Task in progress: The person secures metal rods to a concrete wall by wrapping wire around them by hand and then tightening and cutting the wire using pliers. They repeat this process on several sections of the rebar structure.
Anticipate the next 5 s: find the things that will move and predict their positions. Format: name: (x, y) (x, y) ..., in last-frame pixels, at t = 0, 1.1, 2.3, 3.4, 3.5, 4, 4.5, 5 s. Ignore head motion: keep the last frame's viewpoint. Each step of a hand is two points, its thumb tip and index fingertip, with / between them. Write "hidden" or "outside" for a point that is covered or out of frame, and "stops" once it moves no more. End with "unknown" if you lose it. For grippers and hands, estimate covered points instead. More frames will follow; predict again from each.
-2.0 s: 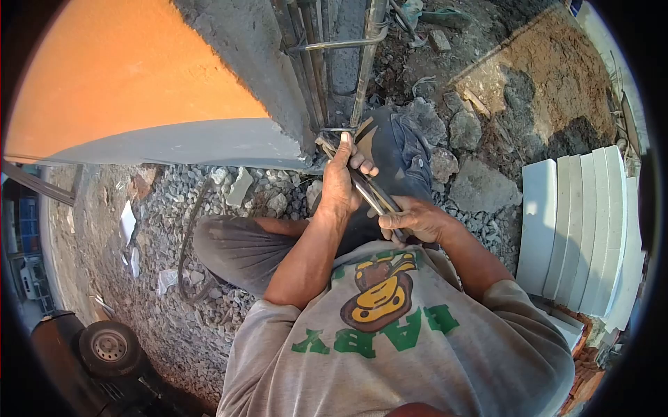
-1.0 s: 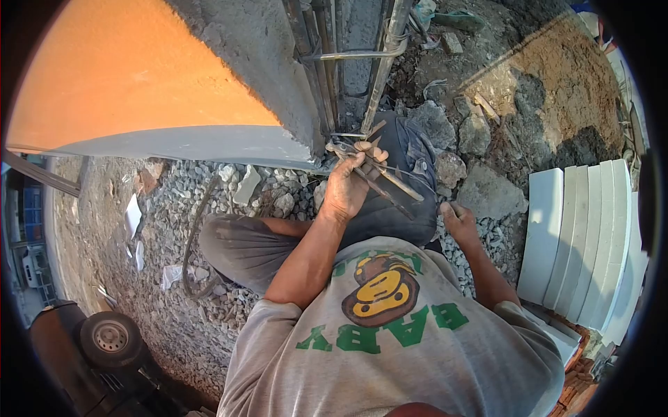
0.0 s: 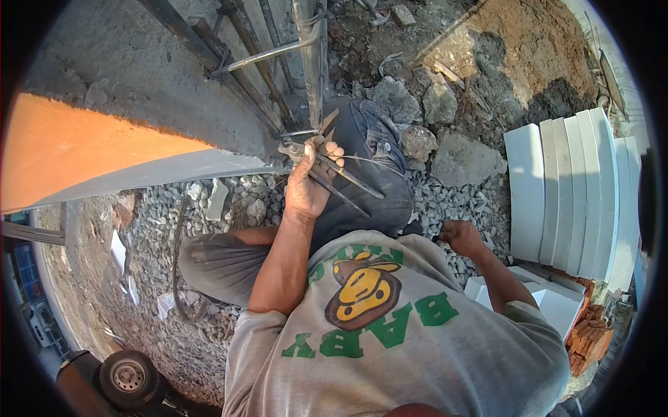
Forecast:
long-handled steel pliers: (326, 173) (334, 177) (294, 203) (321, 218) (319, 210) (335, 170) (336, 154) (480, 96)
thin tie wire: (365, 160) (381, 136) (320, 153) (337, 251) (340, 257) (319, 242) (320, 239) (343, 222)
left hand: (306, 147)/(322, 137) (307, 146)/(322, 143) (289, 170)/(292, 169) (269, 206)/(331, 200) (252, 200)/(313, 181) (248, 210)/(278, 212) (256, 207)/(281, 213) (281, 180)/(309, 190)
right hand: (444, 236)/(446, 233) (444, 215)/(447, 219) (357, 151)/(353, 140) (330, 253)/(317, 223) (330, 239)/(307, 222) (358, 205)/(367, 184) (360, 180)/(368, 155) (462, 78)/(428, 73)

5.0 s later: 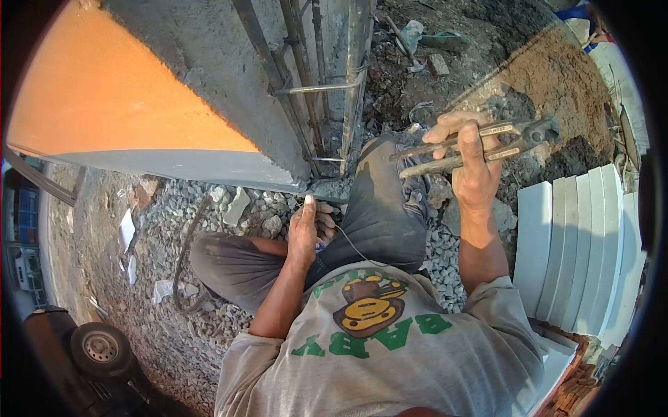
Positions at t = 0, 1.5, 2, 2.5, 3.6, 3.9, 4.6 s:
long-handled steel pliers: (482, 144) (355, 218) hidden hidden (453, 70) (489, 111) (331, 192)
thin tie wire: (353, 246) (337, 185) hidden hidden (340, 230) hidden hidden
left hand: (305, 198)/(328, 212) (312, 180)/(307, 188) (310, 169)/(324, 167) (309, 171)/(322, 173) (310, 165)/(317, 174) (307, 167)/(315, 173) (309, 172)/(322, 170)
right hand: (468, 128)/(443, 122) (351, 208)/(347, 190) (333, 191)/(331, 175) (331, 190)/(331, 180) (325, 194)/(327, 184) (331, 180)/(324, 177) (329, 171)/(323, 172)

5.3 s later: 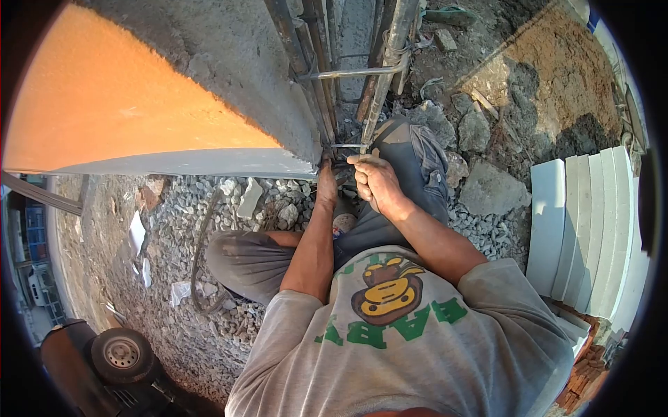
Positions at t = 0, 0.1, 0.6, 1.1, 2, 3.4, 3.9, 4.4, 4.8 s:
left hand: (325, 156)/(336, 154) (323, 153)/(338, 153) (328, 160)/(329, 160) (326, 161)/(331, 166) (331, 166)/(335, 164) (344, 161)/(334, 174) (336, 171)/(325, 165) (335, 175)/(329, 173) (336, 182)/(328, 174)
right hand: (358, 164)/(350, 163) (359, 161)/(350, 158) (356, 167)/(352, 164) (356, 177)/(356, 165) (353, 198)/(352, 192) (454, 16)/(430, 6) (533, 84)/(511, 67) (426, 141)/(427, 135) (403, 227)/(400, 228)

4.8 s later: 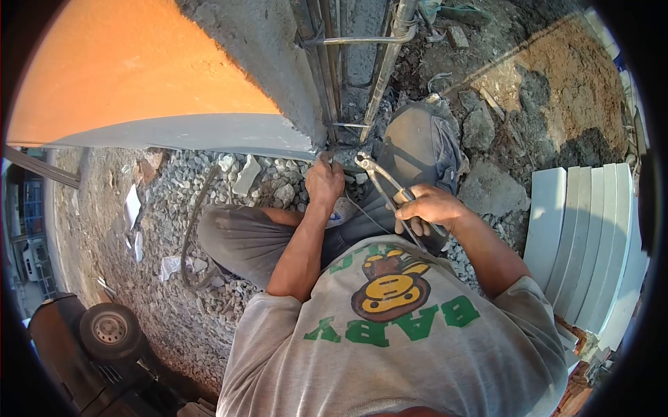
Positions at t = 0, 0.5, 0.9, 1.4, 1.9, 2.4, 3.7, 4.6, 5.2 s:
thin tie wire: (367, 215) (379, 228) (404, 236) (404, 234) (408, 219) hidden hidden hidden hidden
left hand: (335, 163)/(328, 155) (343, 166)/(335, 156) (355, 168)/(346, 159) (356, 171)/(347, 163) (357, 155)/(350, 160) (360, 145)/(364, 154) (362, 151)/(367, 161) (365, 146)/(368, 156) (362, 143)/(364, 150)
right hand: (399, 213)/(396, 214) (376, 196)/(377, 189) (384, 192)/(374, 177) (390, 190)/(380, 167) (373, 162)/(379, 197) (375, 204)/(389, 191) (385, 209)/(393, 191) (390, 197)/(397, 186) (382, 200)/(394, 190)

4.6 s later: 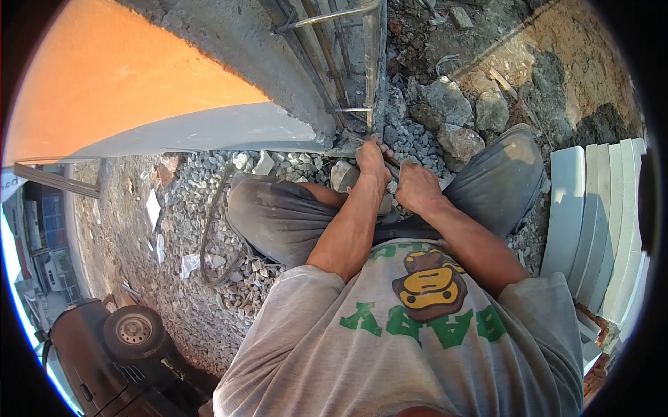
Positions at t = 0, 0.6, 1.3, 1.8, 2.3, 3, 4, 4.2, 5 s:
right hand: (403, 182)/(409, 171) (394, 185)/(407, 174) (393, 171)/(395, 185) (408, 175)/(412, 155) (389, 174)/(392, 189) (397, 182)/(403, 184) (380, 181)/(391, 180) (389, 186)/(402, 171) (395, 185)/(393, 191)

